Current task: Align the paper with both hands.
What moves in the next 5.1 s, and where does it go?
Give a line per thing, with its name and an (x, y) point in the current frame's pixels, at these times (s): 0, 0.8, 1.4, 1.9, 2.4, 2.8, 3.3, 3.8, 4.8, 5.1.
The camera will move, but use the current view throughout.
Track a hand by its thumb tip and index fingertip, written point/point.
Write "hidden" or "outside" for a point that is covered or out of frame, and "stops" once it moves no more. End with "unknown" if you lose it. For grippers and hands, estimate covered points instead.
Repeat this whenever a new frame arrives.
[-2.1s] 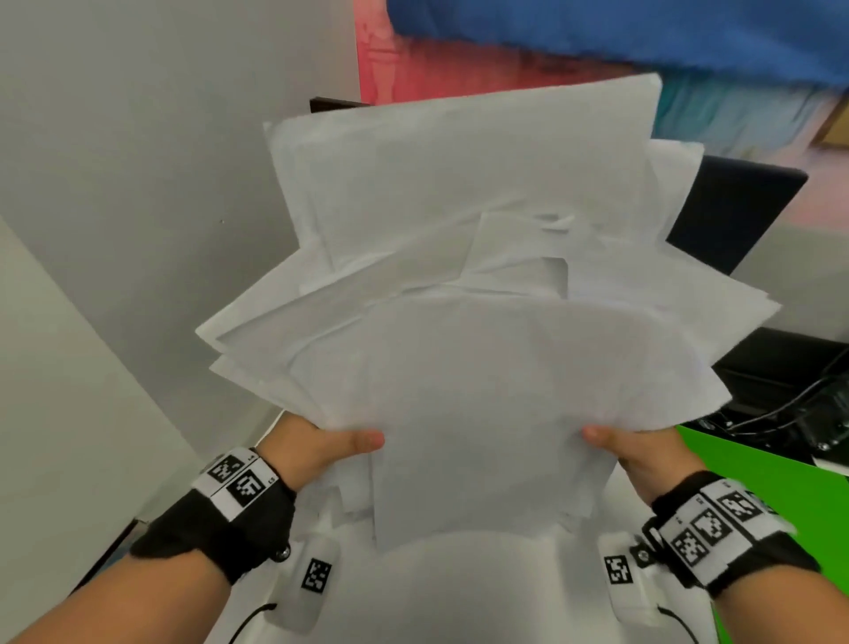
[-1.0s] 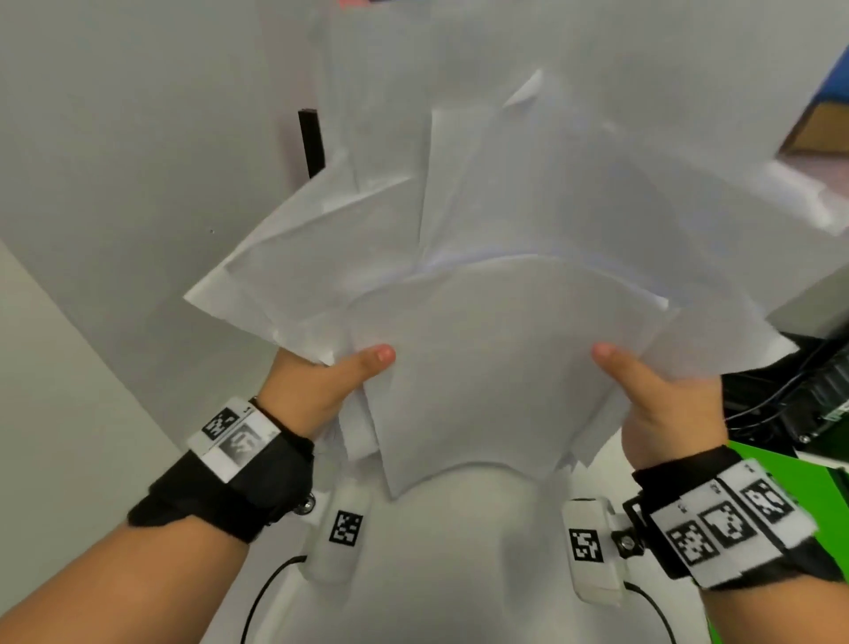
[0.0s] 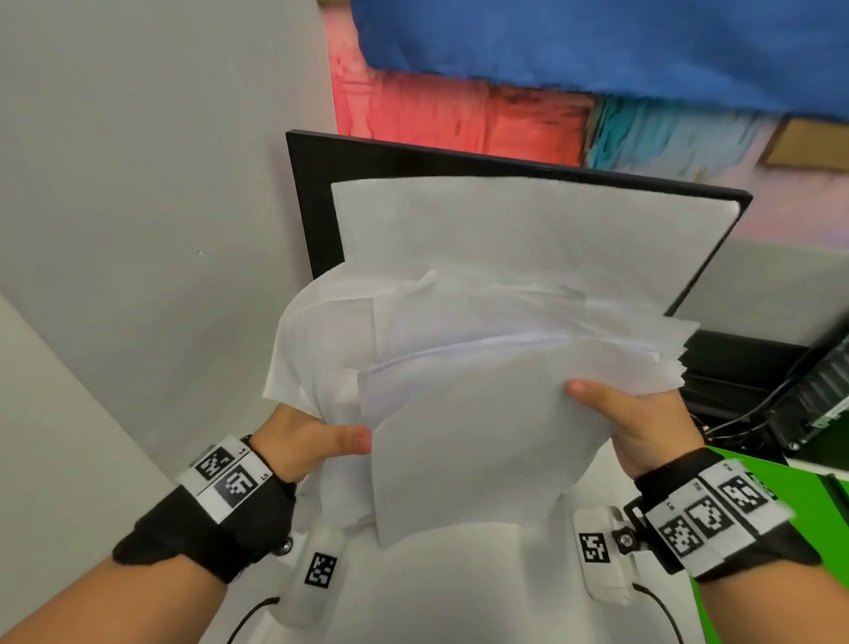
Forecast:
stack of white paper sheets: (488, 365) (477, 363) (480, 375) (473, 363) (447, 358) (446, 370) (446, 376) (446, 375) (445, 333) (439, 330)
left hand: (374, 462)/(391, 390) (393, 485)/(372, 431) (373, 453)/(369, 411) (392, 375)/(385, 362) (363, 377)/(359, 360) (364, 384)/(365, 366) (372, 396)/(361, 367) (377, 387)/(365, 356) (369, 353)/(362, 335) (371, 354)/(361, 360)
right hand: (560, 398)/(577, 345) (560, 410)/(567, 364) (551, 414)/(564, 358) (548, 413)/(558, 365) (589, 396)/(590, 394) (571, 412)/(574, 395) (595, 343)/(591, 338) (533, 422)/(553, 327) (558, 444)/(549, 423) (545, 431)/(541, 433)

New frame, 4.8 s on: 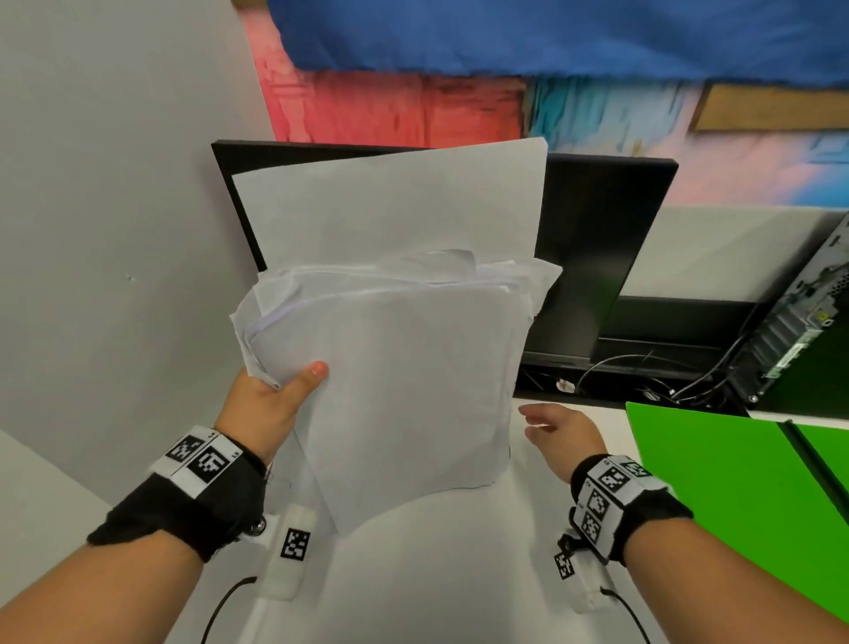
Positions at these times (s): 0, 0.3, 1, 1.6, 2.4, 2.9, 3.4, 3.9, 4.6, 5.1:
stack of white paper sheets: (398, 332) (395, 329) (399, 331) (402, 333) (415, 349) (416, 332) (453, 356) (451, 351) (474, 348) (475, 364)
left hand: (322, 362)/(312, 344) (324, 363)/(314, 370) (331, 361)/(312, 362) (325, 357)/(325, 357) (332, 362)/(321, 341) (341, 354)/(337, 316) (338, 346)/(339, 323) (350, 321)/(334, 289) (322, 420)/(312, 434) (368, 436)/(369, 439)
right hand: (528, 427)/(519, 408) (514, 416)/(511, 418) (550, 387)/(549, 397) (606, 283)/(595, 290) (495, 441)/(513, 323) (474, 338)/(488, 303) (514, 386)/(537, 343) (521, 380)/(534, 328) (547, 361)/(550, 330) (541, 351)/(556, 329)

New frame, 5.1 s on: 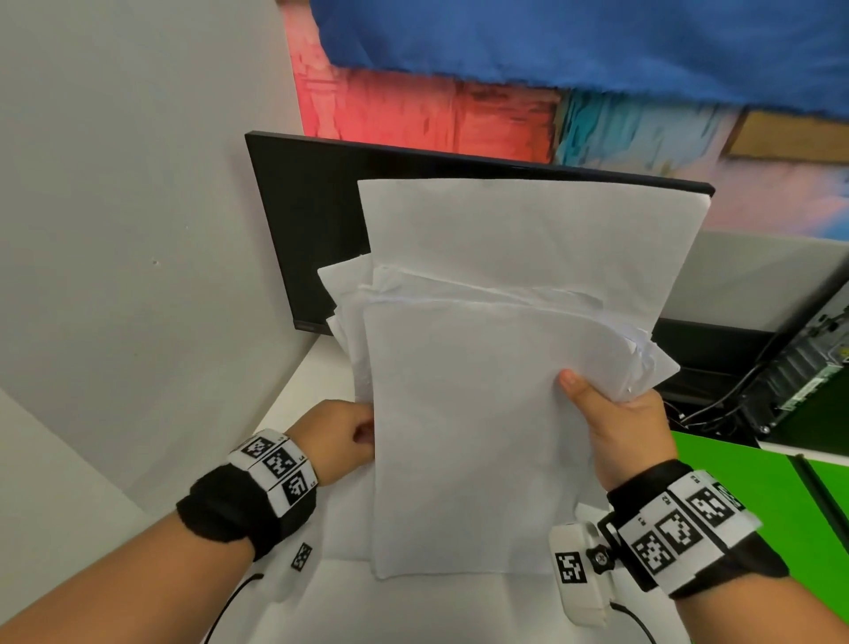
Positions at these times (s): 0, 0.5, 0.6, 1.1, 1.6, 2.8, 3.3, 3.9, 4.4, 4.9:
stack of white paper sheets: (494, 374) (520, 356) (509, 358) (487, 363) (460, 359) (446, 371) (441, 370) (458, 368) (448, 376) (471, 327)
left hand: (378, 439)/(379, 441) (318, 361)/(328, 365) (332, 372)/(342, 373) (381, 419)/(359, 359) (392, 420)/(370, 377) (392, 392)/(382, 338) (394, 393)/(384, 333) (397, 379)/(381, 325) (384, 383)/(375, 334) (420, 354)/(418, 301)
right hand: (566, 368)/(581, 346) (609, 358)/(619, 339) (591, 356)/(604, 343) (572, 379)/(566, 338) (524, 393)/(563, 357) (539, 281)/(529, 265) (512, 314)/(516, 255) (561, 272)/(584, 223) (524, 427)/(558, 305) (518, 335)/(543, 316)

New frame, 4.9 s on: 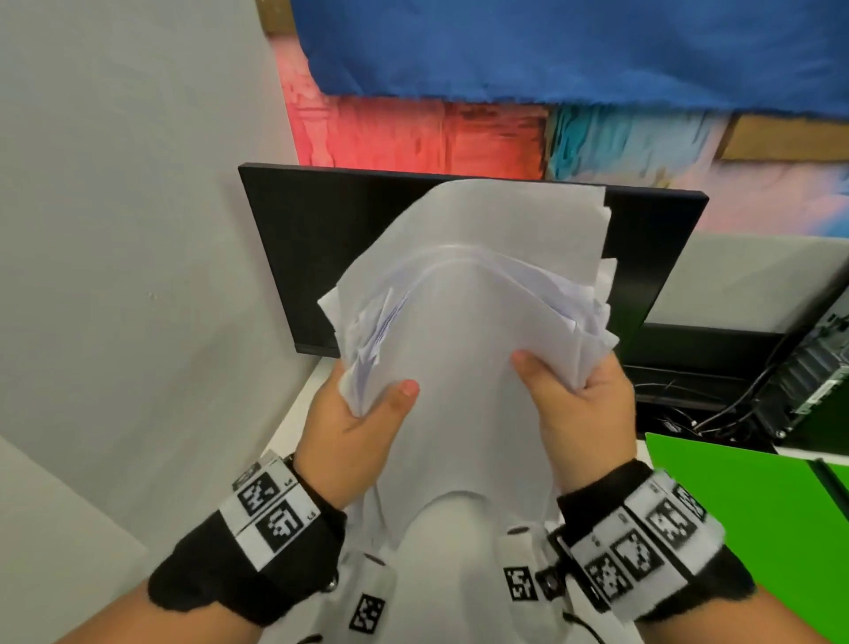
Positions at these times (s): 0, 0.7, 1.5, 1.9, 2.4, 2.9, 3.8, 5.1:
stack of white paper sheets: (467, 352) (494, 415) (486, 429) (489, 455) (493, 460) (474, 483) (486, 460) (475, 414)
left hand: (416, 382)/(411, 329) (424, 364)/(408, 304) (440, 372)/(428, 344) (473, 369)/(470, 357) (423, 459)/(420, 436) (360, 499)/(382, 475) (451, 374)/(454, 323) (364, 437)/(352, 395)
right hand: (516, 356)/(540, 337) (605, 314)/(624, 277) (598, 314)/(594, 312) (524, 434)/(531, 257) (593, 357)/(576, 370) (579, 363)/(546, 379) (538, 359)/(522, 360) (572, 424)/(602, 389)

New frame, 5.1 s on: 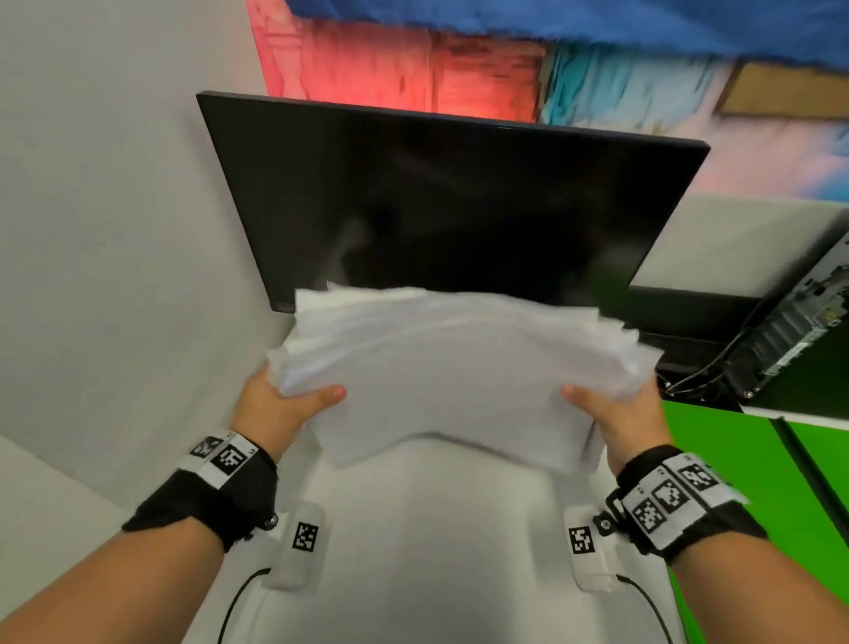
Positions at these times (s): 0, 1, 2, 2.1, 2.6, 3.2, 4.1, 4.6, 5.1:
stack of white paper sheets: (458, 372) (462, 354) (459, 391) (460, 390) (458, 395) (462, 394) (467, 408) stops
left hand: (343, 394)/(330, 352) (338, 355)/(330, 340) (324, 320)/(321, 315) (335, 308)/(329, 295) (322, 304)/(329, 302) (354, 407)/(348, 363) (359, 371)/(331, 330) (337, 355)/(339, 354) (313, 329)/(320, 327)
right hand: (555, 382)/(585, 348) (579, 376)/(584, 349) (552, 396)/(568, 368) (554, 399)/(566, 375) (573, 422)/(563, 380) (589, 413)/(573, 377) (585, 400)/(603, 385) (603, 378)/(604, 381) (596, 395)/(618, 366)

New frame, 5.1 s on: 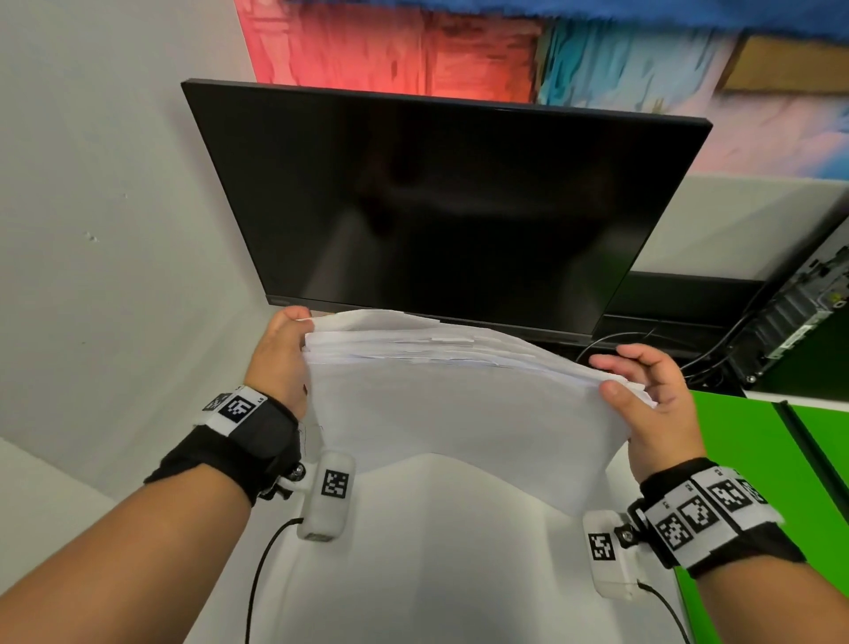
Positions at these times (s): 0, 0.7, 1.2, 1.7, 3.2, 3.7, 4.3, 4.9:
stack of white paper sheets: (467, 401) (468, 399) (455, 409) (456, 370) (467, 385) (462, 392) (474, 363) (480, 372)
left hand: (310, 322)/(316, 320) (364, 406)/(349, 363) (367, 358)/(285, 259) (387, 324)/(374, 313) (409, 339)/(366, 289) (409, 317)/(386, 306) (414, 397)/(400, 351) (428, 385)/(390, 331)
right hand: (597, 383)/(619, 352) (570, 416)/(577, 384) (544, 385)/(544, 374) (574, 379)/(584, 360) (576, 307)/(579, 263) (548, 343)/(590, 244) (546, 340)/(560, 316) (563, 343)/(627, 288)

